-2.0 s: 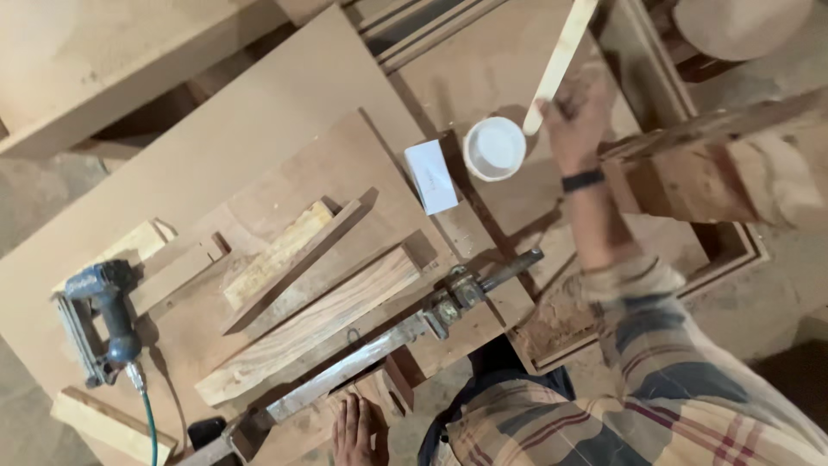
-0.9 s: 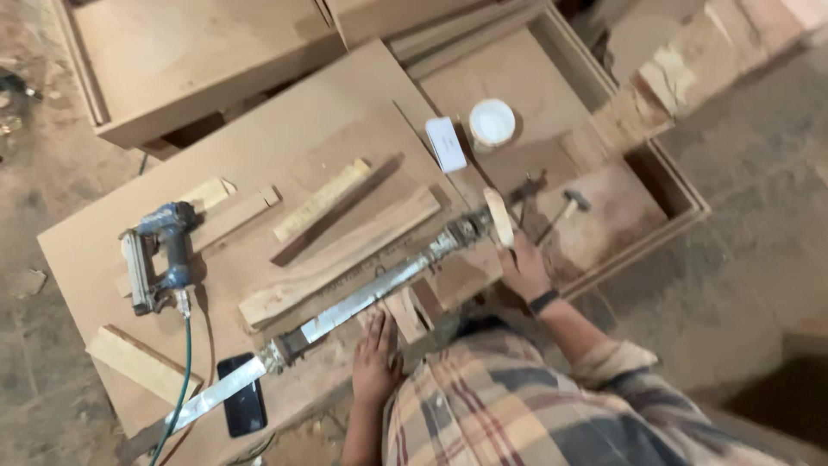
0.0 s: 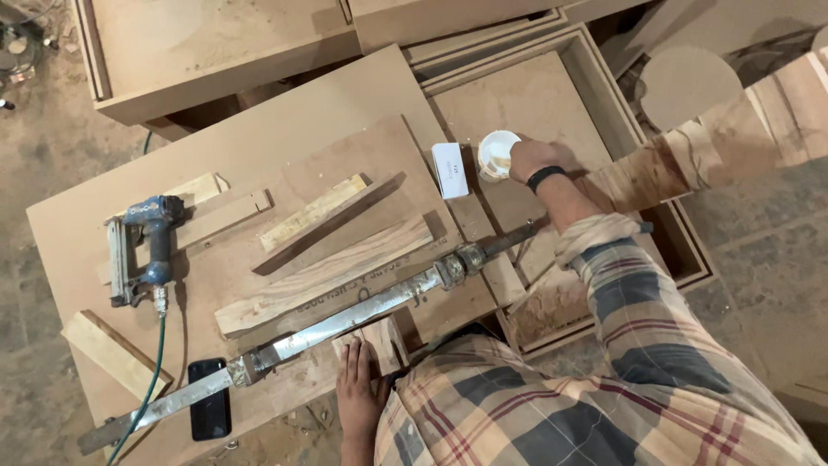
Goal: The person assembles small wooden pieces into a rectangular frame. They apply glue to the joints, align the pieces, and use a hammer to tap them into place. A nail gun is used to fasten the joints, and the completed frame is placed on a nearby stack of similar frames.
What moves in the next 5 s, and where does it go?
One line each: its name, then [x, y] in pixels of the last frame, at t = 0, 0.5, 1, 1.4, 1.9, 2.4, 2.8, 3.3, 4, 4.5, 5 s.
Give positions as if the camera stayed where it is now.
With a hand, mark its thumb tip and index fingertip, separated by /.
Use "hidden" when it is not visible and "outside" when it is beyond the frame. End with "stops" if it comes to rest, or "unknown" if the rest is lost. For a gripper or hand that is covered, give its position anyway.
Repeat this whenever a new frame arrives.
flat wooden glue stick: [505, 158] [531, 181] [446, 338] [383, 398] [375, 392] [376, 381] [364, 391] [388, 415] [426, 360] [424, 369] [437, 376]
small slotted wooden block: [354, 349] [354, 349] [354, 349] [367, 347] [368, 348] [371, 344] [370, 345] [374, 343] stops
left hand: [386, 376]/[364, 344] [385, 380]/[366, 344] [349, 376]/[351, 350] [364, 340]/[352, 298] [369, 337]/[353, 294] [371, 335]/[355, 291] [371, 333]/[355, 289] [371, 333]/[355, 290] [386, 323]/[358, 282] [384, 325]/[364, 283] [399, 327]/[376, 275]
right hand: [515, 161]/[517, 153] [530, 182]/[529, 178] [461, 351]/[456, 346] [394, 425]/[397, 409] [383, 420]/[384, 404] [386, 412]/[386, 398] [377, 426]/[374, 402] [401, 451]/[399, 425] [431, 385]/[435, 364] [432, 394]/[433, 371] [437, 400]/[437, 380]

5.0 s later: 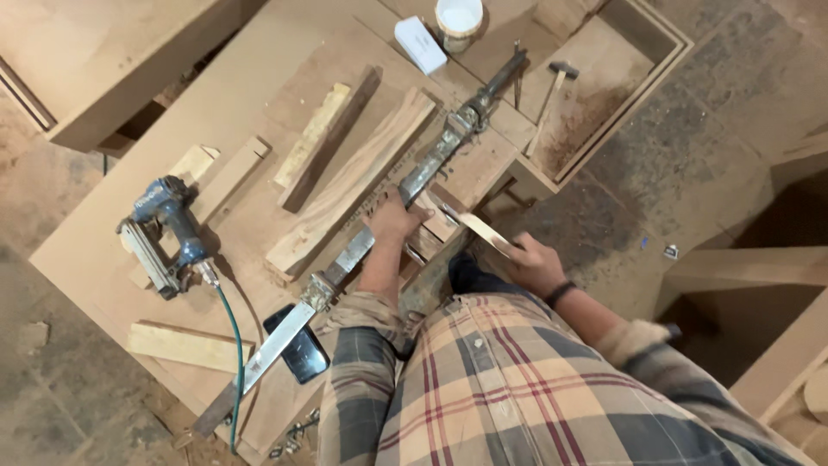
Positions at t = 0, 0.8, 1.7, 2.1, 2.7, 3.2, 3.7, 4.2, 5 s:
flat wooden glue stick: [489, 234] [491, 222] [462, 24] [477, 30] [503, 186] [482, 242] [479, 240] [474, 243] [473, 235]
small slotted wooden block: [422, 241] [423, 247] [418, 262] [420, 260] [421, 255] [424, 250] stops
left hand: [434, 215]/[391, 184] [431, 221]/[390, 188] [430, 232]/[389, 201] [431, 228]/[392, 198] [425, 225]/[394, 193] [430, 217]/[393, 186] stops
right hand: [499, 256]/[491, 237] [505, 240]/[492, 219] [474, 27]/[474, 24] [485, 32]/[481, 29] [523, 197]/[517, 190] [498, 257]/[496, 247] [493, 251]/[487, 243] [500, 264]/[491, 251] [491, 250]/[482, 237]

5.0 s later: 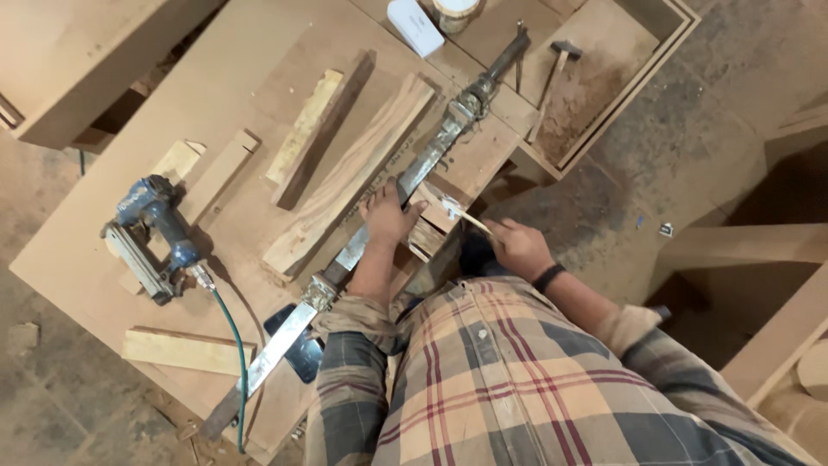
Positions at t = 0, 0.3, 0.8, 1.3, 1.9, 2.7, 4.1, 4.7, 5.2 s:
flat wooden glue stick: [476, 223] [493, 228] [494, 219] [484, 249] [441, 260] [443, 262] outside outside outside
small slotted wooden block: [426, 236] [425, 237] [425, 238] [423, 234] [426, 229] [426, 226] [413, 254] [419, 245] [422, 241]
left hand: [428, 203]/[393, 173] [427, 203]/[392, 174] [423, 203]/[392, 174] [417, 208]/[393, 169] [414, 215]/[387, 184] [413, 214]/[388, 185] [407, 217]/[373, 205] [410, 212]/[378, 202] [413, 207]/[382, 199]
right hand: [494, 237]/[485, 224] [511, 244]/[503, 233] [516, 237]/[497, 218] [507, 275]/[497, 250] [460, 281]/[457, 261] [467, 289]/[459, 269] outside [479, 227]/[433, 208] [471, 212]/[444, 213]

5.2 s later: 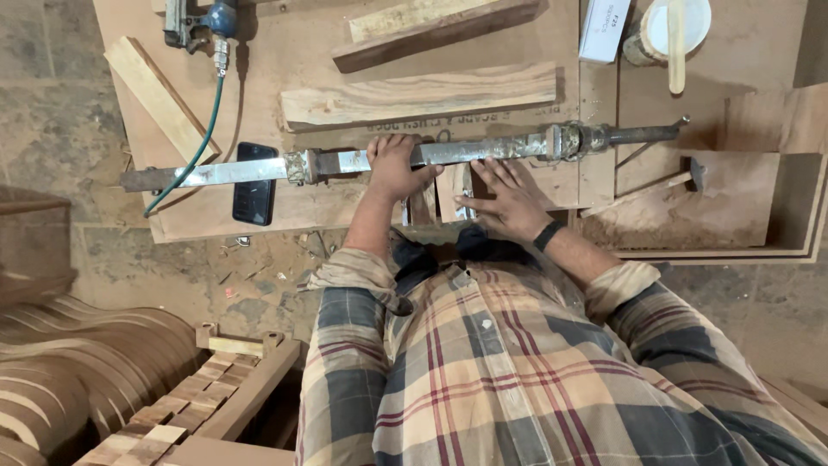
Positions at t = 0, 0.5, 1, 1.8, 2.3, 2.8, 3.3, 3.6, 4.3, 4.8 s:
small slotted wooden block: [454, 194] [454, 195] [456, 192] [472, 188] [469, 190] [469, 187] [467, 188] [470, 188] [458, 192] [456, 184]
left hand: [439, 172]/[424, 140] [439, 171]/[422, 141] [435, 174]/[424, 136] [445, 170]/[439, 135] [449, 170]/[438, 136] [449, 169]/[440, 133] [446, 169]/[437, 133] [447, 171]/[439, 133] [431, 174]/[420, 133] [387, 279]/[368, 266]
right hand: [478, 221]/[457, 202] [483, 238]/[467, 235] [467, 249]/[457, 213] [428, 243]/[430, 196] [447, 250]/[436, 217] [429, 255]/[432, 200] [434, 254]/[435, 212] [441, 259]/[438, 217] [464, 245]/[482, 188] [484, 238]/[487, 193]

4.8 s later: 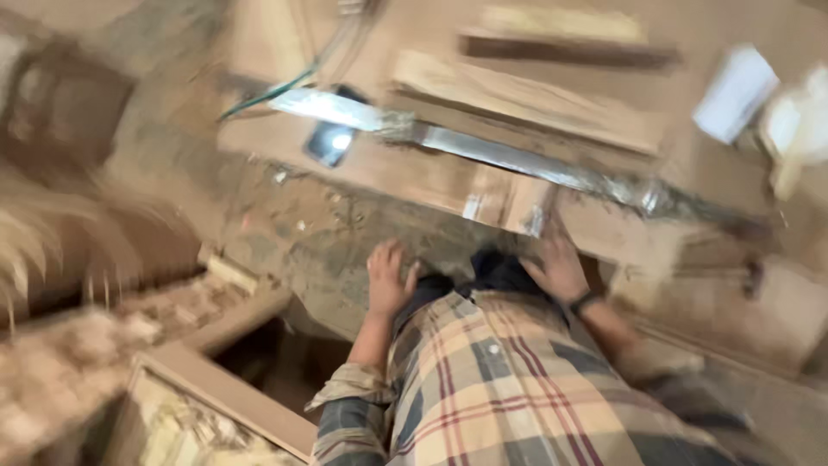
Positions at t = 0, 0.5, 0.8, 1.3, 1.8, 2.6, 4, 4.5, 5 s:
small slotted wooden block: [485, 201] [485, 201] [485, 201] [485, 201] [485, 201] [485, 201] [501, 188] [487, 185] [487, 185]
pale wooden slat with mitred ends: hidden outside outside [151, 453] [440, 284] [552, 258] [503, 237] [498, 215] [490, 237]
left hand: [416, 265]/[404, 247] [286, 365]/[269, 369] [235, 460]/outside [178, 439]/[173, 399] [417, 300]/[425, 269] [470, 226]/[480, 180] [477, 237]/[481, 174] [521, 277]/[540, 194] [516, 286]/[535, 237]
right hand: [523, 263]/[543, 221] [476, 228]/[491, 212] [397, 254]/[416, 246] [373, 286]/[384, 278] [424, 288]/[424, 246] [512, 250]/[540, 219] [472, 232]/[497, 201] [464, 274]/[528, 181] [489, 249]/[498, 239]

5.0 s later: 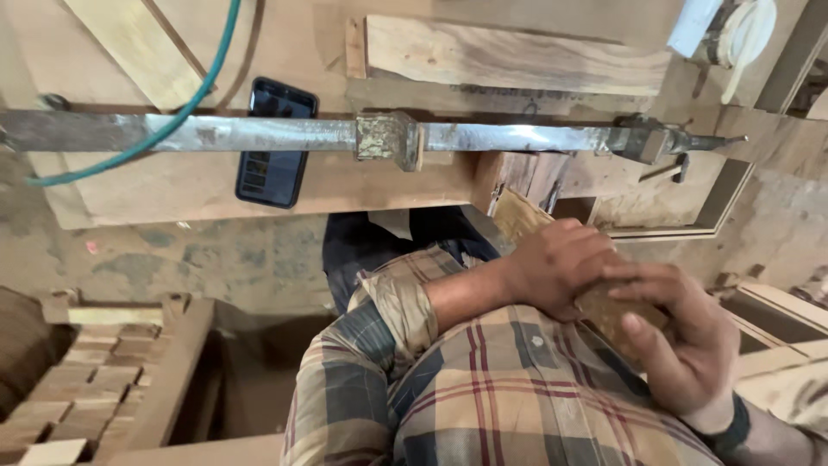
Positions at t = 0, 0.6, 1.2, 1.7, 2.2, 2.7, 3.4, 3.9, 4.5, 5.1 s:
small slotted wooden block: [502, 179] [502, 179] [502, 179] [502, 179] [502, 179] [502, 179] [502, 179] [495, 159] [486, 190] [452, 187]
small slotted wooden block: [546, 177] [546, 177] [546, 177] [546, 177] [546, 177] [546, 177] [546, 177] [525, 156] [540, 169] [527, 169]
pale wooden slat with mitred ends: [576, 269] [571, 265] [566, 262] [563, 261] [578, 257] [563, 255] [585, 237] [490, 181] [447, 169] [469, 160]
left hand: [609, 307]/[629, 262] [608, 300]/[640, 275] [605, 294]/[631, 269] [606, 309]/[628, 281] [598, 289]/[618, 246] [603, 280]/[621, 261] [584, 255]/[608, 205] [454, 219]/[473, 160] [464, 214]/[445, 176] [463, 200]/[439, 187]
right hand: [630, 315]/[622, 293] [653, 326]/[643, 318] [650, 347]/[638, 331] [633, 331]/[620, 321] [626, 301]/[609, 280] [630, 322]/[617, 308] [713, 235]/[679, 211] [505, 207]/[556, 141] [527, 202]/[562, 160] [498, 193]/[557, 151]

